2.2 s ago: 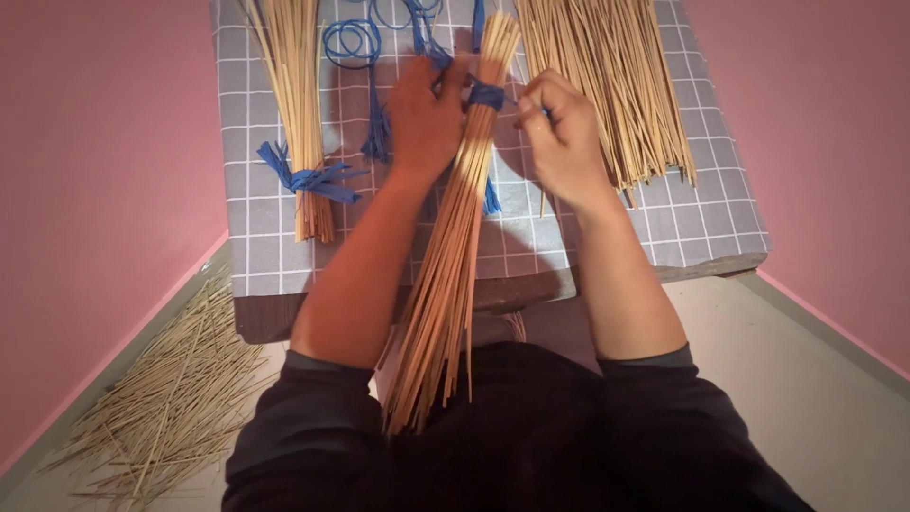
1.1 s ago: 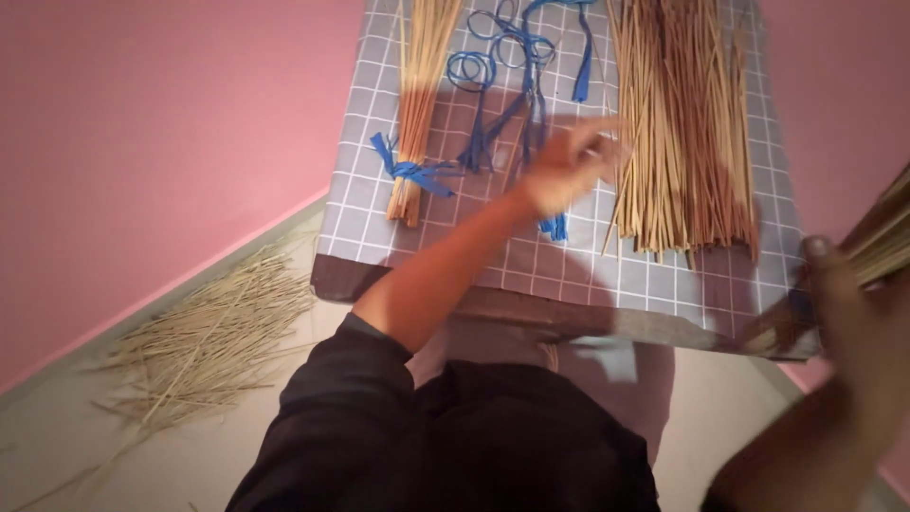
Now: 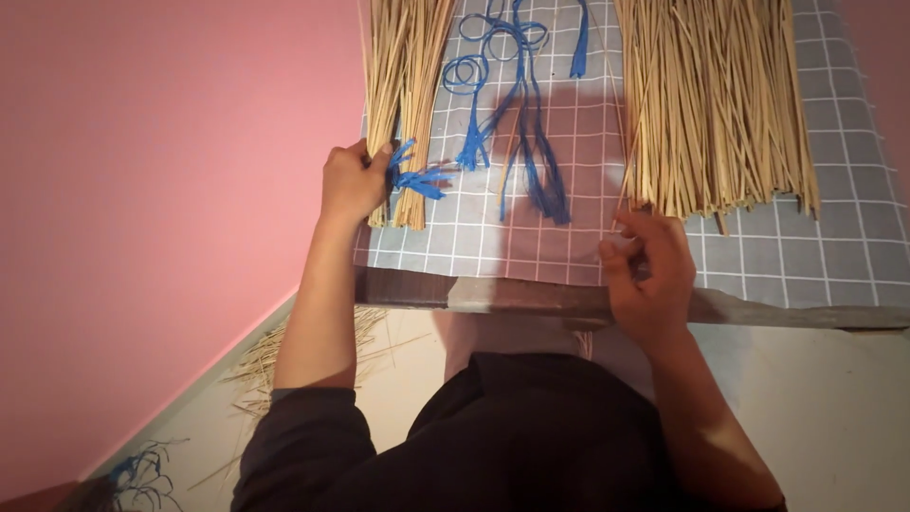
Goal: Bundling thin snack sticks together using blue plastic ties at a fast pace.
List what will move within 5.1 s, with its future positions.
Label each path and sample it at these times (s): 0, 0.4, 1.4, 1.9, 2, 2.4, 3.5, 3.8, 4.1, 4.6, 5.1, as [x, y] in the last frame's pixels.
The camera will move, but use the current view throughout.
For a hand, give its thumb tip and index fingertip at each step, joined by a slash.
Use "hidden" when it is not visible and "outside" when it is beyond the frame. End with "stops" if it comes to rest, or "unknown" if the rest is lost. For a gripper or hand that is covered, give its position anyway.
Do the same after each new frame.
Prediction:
bundle of thin sticks: hidden hidden hidden hidden hidden hidden [761, 57] [769, 63] [834, 67] [908, 90] [753, 104]
left hand: [393, 152]/[381, 150] [383, 137]/[370, 134] [731, 210]/[723, 164] [740, 220]/[718, 150] [743, 211]/[701, 143] [747, 215]/[703, 145] [734, 211]/[732, 152] [734, 218]/[732, 153] [736, 214]/[731, 146] [707, 113]/[709, 45] [767, 192]/[779, 166]
right hand: [598, 243]/[615, 215] [597, 242]/[603, 223] [774, 115]/[814, 112] [757, 133]/[778, 121] [758, 133]/[780, 121] [754, 134]/[789, 112] [760, 126]/[770, 113] [749, 113]/[765, 126] [814, 109]/[819, 87] [830, 106]/[849, 74] [650, 212]/[677, 174]

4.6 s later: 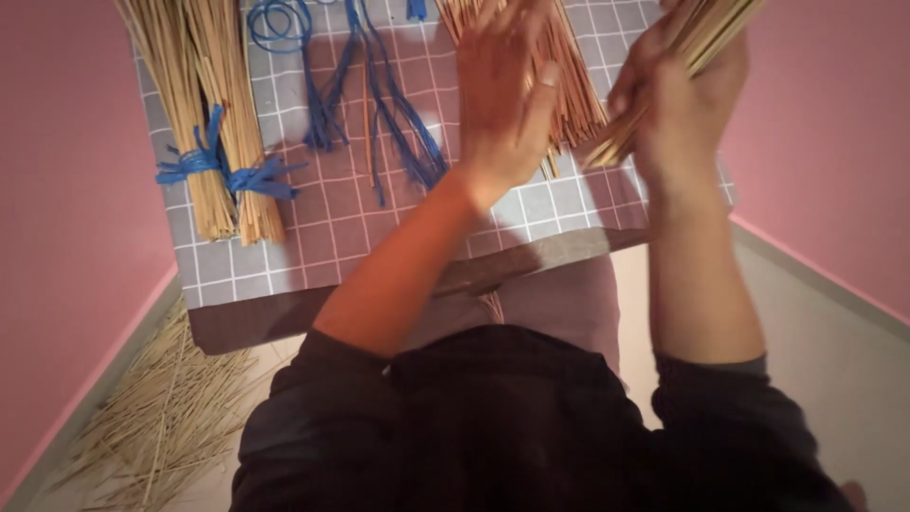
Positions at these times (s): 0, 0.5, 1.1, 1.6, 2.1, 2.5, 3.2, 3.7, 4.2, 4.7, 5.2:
bundle of thin sticks: [704, 36] [595, 58] [585, 54] [565, 65] [566, 68] [555, 70] [596, 46] [576, 57] [577, 60] [569, 56] [586, 50]
long blue plastic tie: [387, 85] [387, 85] [387, 85] [387, 85] [387, 85] [396, 114] hidden hidden hidden [323, 78] [339, 43]
looped blue plastic tie: [301, 60] [301, 60] [301, 60] [301, 60] [301, 60] [301, 60] hidden hidden hidden [372, 45] [389, 27]
left hand: [558, 71]/[548, 2] [624, 140]/[628, 115] [600, 147]/[603, 127] [594, 159]/[565, 87] [371, 81]/[374, 75] [378, 48]/[377, 44] unknown
right hand: [651, 54]/[662, 24] [526, 173]/[542, 133] [523, 168]/[530, 151] [500, 169]/[512, 165] [496, 169]/[510, 164] [496, 172]/[505, 151] [517, 158]/[533, 163] [509, 160]/[525, 162] [507, 166]/[521, 163] [502, 164]/[512, 161] [502, 160]/[514, 160]

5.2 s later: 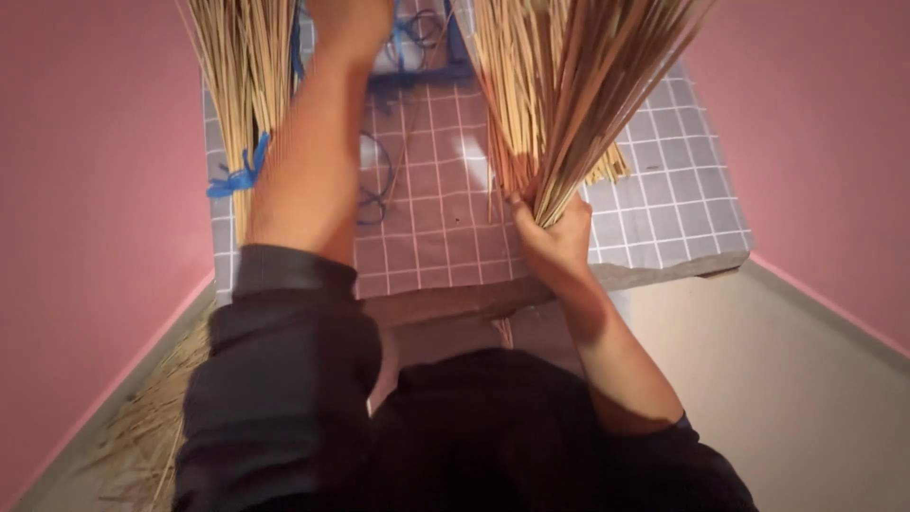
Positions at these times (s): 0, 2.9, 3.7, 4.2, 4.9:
bundle of thin sticks: [597, 107] [306, 193] [331, 294] [329, 258] [409, 280]
long blue plastic tie: [373, 92] [525, 239] [541, 270] [525, 269] [647, 172]
looped blue plastic tie: [419, 78] [319, 114] stops
left hand: [381, 48]/[386, 57] [268, 387]/[280, 304] [497, 292]/[527, 249] [474, 257]/[488, 219] [564, 314]/[559, 255]
right hand: [513, 204]/[524, 204] [528, 244]/[535, 232] [522, 323]/[532, 303] [574, 248]/[561, 234] [610, 208]/[632, 186]

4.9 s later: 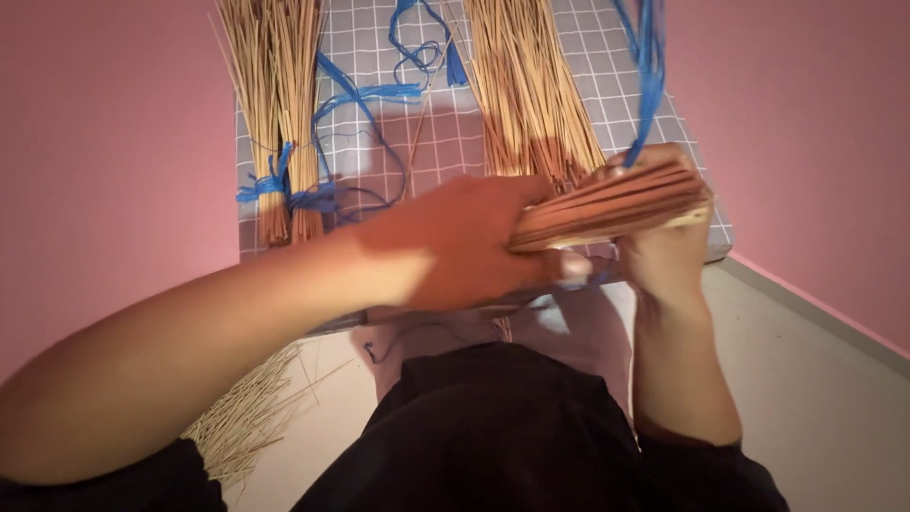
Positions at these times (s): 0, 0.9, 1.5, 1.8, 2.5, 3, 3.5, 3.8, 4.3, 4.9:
bundle of thin sticks: [427, 249] [301, 161] [375, 211] [318, 189] [348, 197] [331, 199] [310, 176] [384, 224] [310, 199] [399, 219]
long blue plastic tie: [640, 128] [547, 238] [573, 241] [524, 223] [562, 215] [546, 196] [513, 183] [558, 224] [533, 238] [549, 208]
left hand: [570, 270]/[563, 227] [474, 184]/[466, 187] [510, 247]/[501, 246] [482, 219]/[464, 214] [510, 205]/[493, 199] [512, 215]/[510, 181] [477, 184]/[466, 190] [482, 252]/[495, 259] [533, 279]/[485, 253] [576, 213]/[509, 254]
right hand: [607, 189]/[627, 169] [610, 285]/[594, 277] [557, 196]/[555, 193] [592, 217]/[564, 214] [550, 204]/[544, 210] [564, 242]/[553, 216] [548, 267]/[530, 266] [534, 243]/[547, 222] [569, 239]/[568, 244] [585, 182]/[577, 189]

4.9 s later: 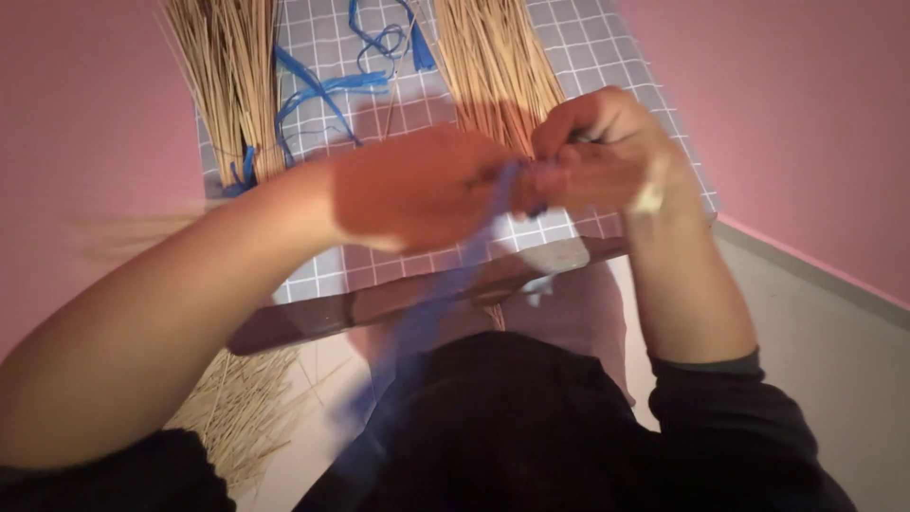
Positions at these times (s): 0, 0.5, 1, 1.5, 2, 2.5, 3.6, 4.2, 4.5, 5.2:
bundle of thin sticks: [370, 206] [391, 222] [383, 206] [401, 217] [407, 215] [405, 215] [404, 210] [408, 213] [409, 213] [410, 220]
long blue plastic tie: [523, 185] [483, 113] [466, 109] [470, 120] [471, 120] [475, 118] [485, 116] [488, 115] [486, 107] [483, 120]
left hand: [547, 187]/[486, 234] [466, 71]/[475, 149] [463, 106]/[455, 107] [463, 103]/[479, 110] [440, 102]/[453, 83] [445, 107]/[461, 84] [470, 129]/[476, 108] [477, 129]/[468, 99] [479, 122]/[485, 109] [474, 118]/[477, 119]
right hand: [560, 156]/[552, 164] [501, 137]/[504, 138] [472, 114]/[481, 119] [490, 97]/[475, 113] [486, 116]/[475, 105] [487, 109]/[478, 98] [488, 106]/[500, 76] [488, 115]/[499, 87] [478, 116]/[490, 83] [487, 103]/[489, 97]

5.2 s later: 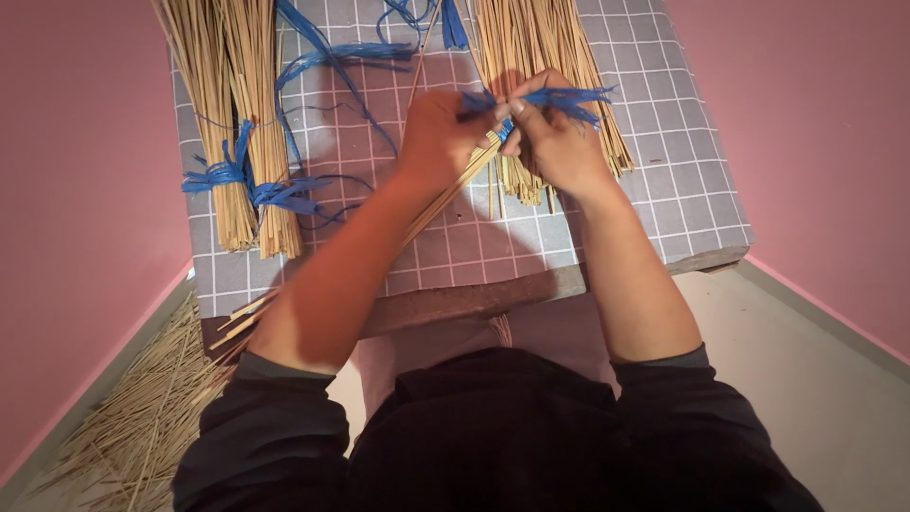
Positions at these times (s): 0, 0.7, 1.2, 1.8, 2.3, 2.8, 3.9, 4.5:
bundle of thin sticks: [419, 220] [405, 221] [414, 227] [416, 227] [420, 221] [418, 216] [375, 237] [358, 79]
long blue plastic tie: [508, 121] [512, 130] [508, 125] [506, 130] [503, 134] [509, 137] [495, 148] [521, 222]
left hand: [499, 118]/[500, 118] [503, 128]/[505, 113] [497, 118]/[496, 135] [493, 110]/[486, 124] [495, 103]/[488, 117] [493, 109]/[475, 131] [441, 186]/[503, 127] [479, 146]/[491, 157]
right hand: [514, 103]/[516, 96] [523, 104]/[560, 36] [492, 143]/[525, 121] [516, 129]/[526, 143] [526, 133]/[525, 151] [541, 192]/[555, 199] [537, 200]/[562, 180] [514, 247]/[523, 221]

